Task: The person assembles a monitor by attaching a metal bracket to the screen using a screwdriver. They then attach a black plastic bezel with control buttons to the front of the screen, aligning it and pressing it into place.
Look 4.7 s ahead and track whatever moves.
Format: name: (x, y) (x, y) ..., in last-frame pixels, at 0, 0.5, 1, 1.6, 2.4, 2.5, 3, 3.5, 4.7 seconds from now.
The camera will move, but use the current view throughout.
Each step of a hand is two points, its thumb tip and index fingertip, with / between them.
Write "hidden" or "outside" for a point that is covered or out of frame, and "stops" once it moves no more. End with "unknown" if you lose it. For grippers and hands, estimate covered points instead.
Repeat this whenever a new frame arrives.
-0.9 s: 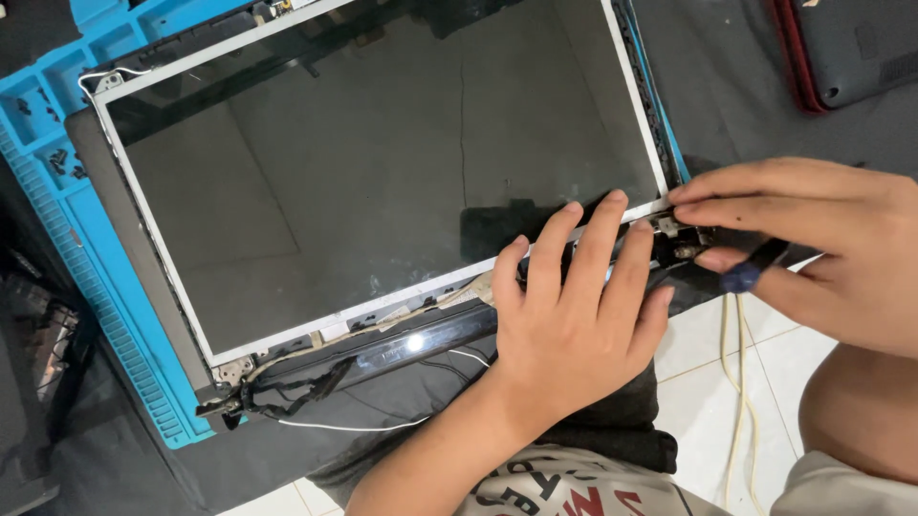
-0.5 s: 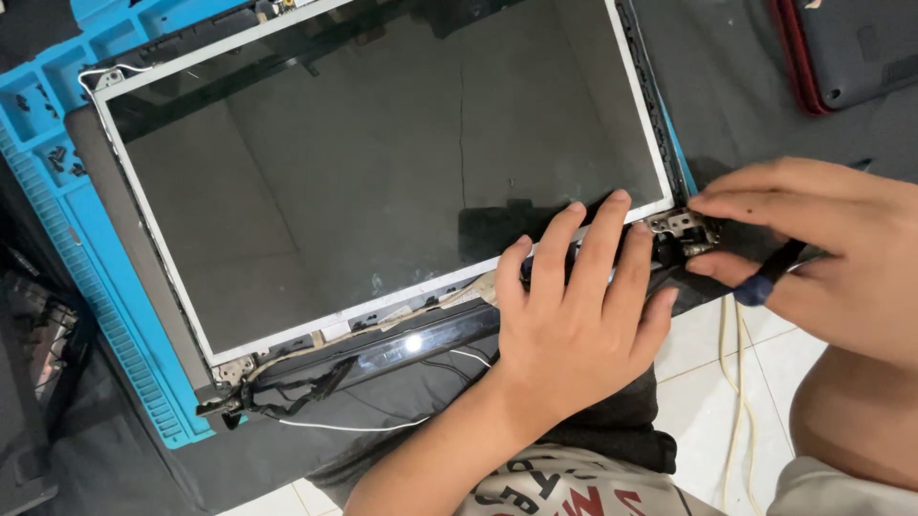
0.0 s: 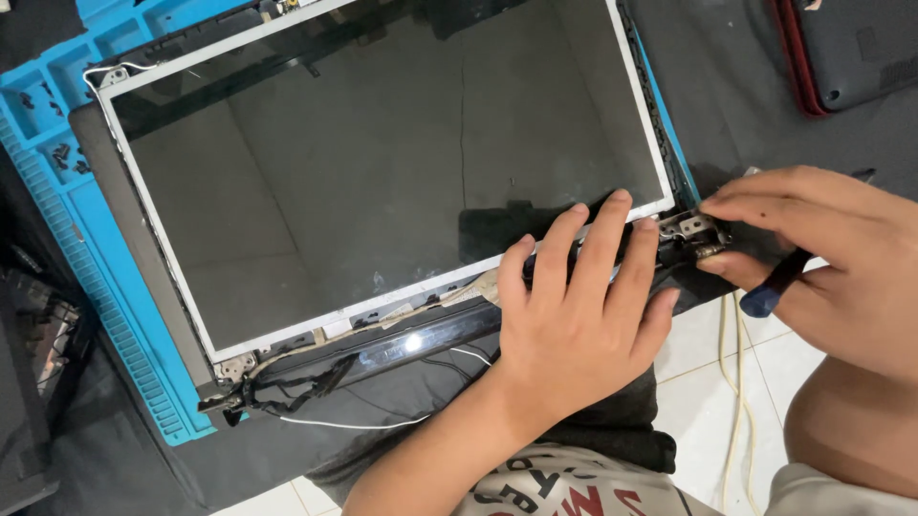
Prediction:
metal hinge bracket: (691, 225) (694, 220) (703, 208) (685, 216) (670, 219) (669, 219) (674, 223) (672, 229) (671, 232)
black screwdriver with blue cap: (785, 274) (785, 277) (783, 270) (768, 275) (752, 269) (752, 265) (773, 219) (746, 247) (746, 255)
right hand: (711, 258)/(716, 201) (708, 253)/(723, 198) (705, 242)/(732, 188) (694, 248)/(713, 195) (696, 261)/(693, 201) (701, 260)/(693, 201) (713, 225)/(704, 174) (705, 267)/(695, 204) (715, 261)/(681, 214)

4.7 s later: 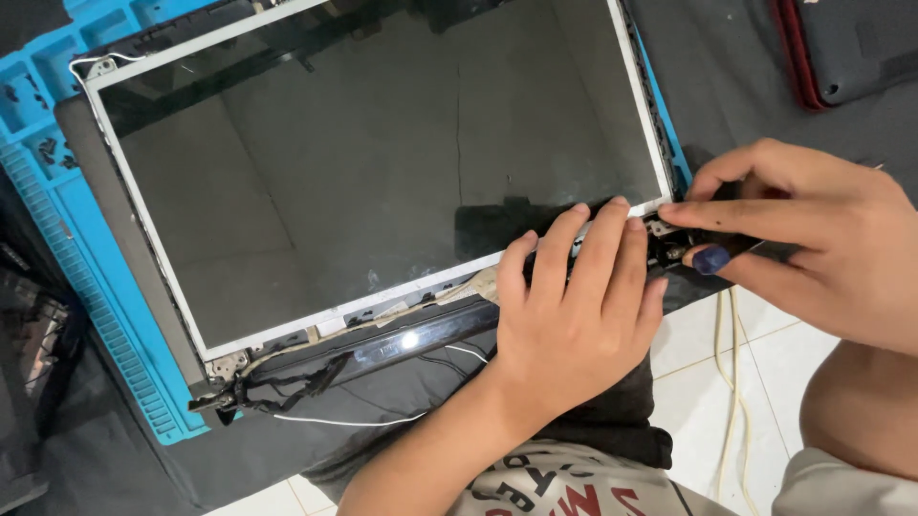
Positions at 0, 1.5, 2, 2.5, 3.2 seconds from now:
metal hinge bracket: (661, 226) (679, 209) (676, 212) (679, 210) (690, 197)
black screwdriver with blue cap: (736, 248) hidden outside outside outside
left hand: (647, 279)/(632, 225) (661, 283)/(641, 227) (664, 290)/(641, 223) (664, 283)/(639, 223) (676, 289)/(646, 216)
right hand: (706, 255)/(671, 208) outside outside outside outside

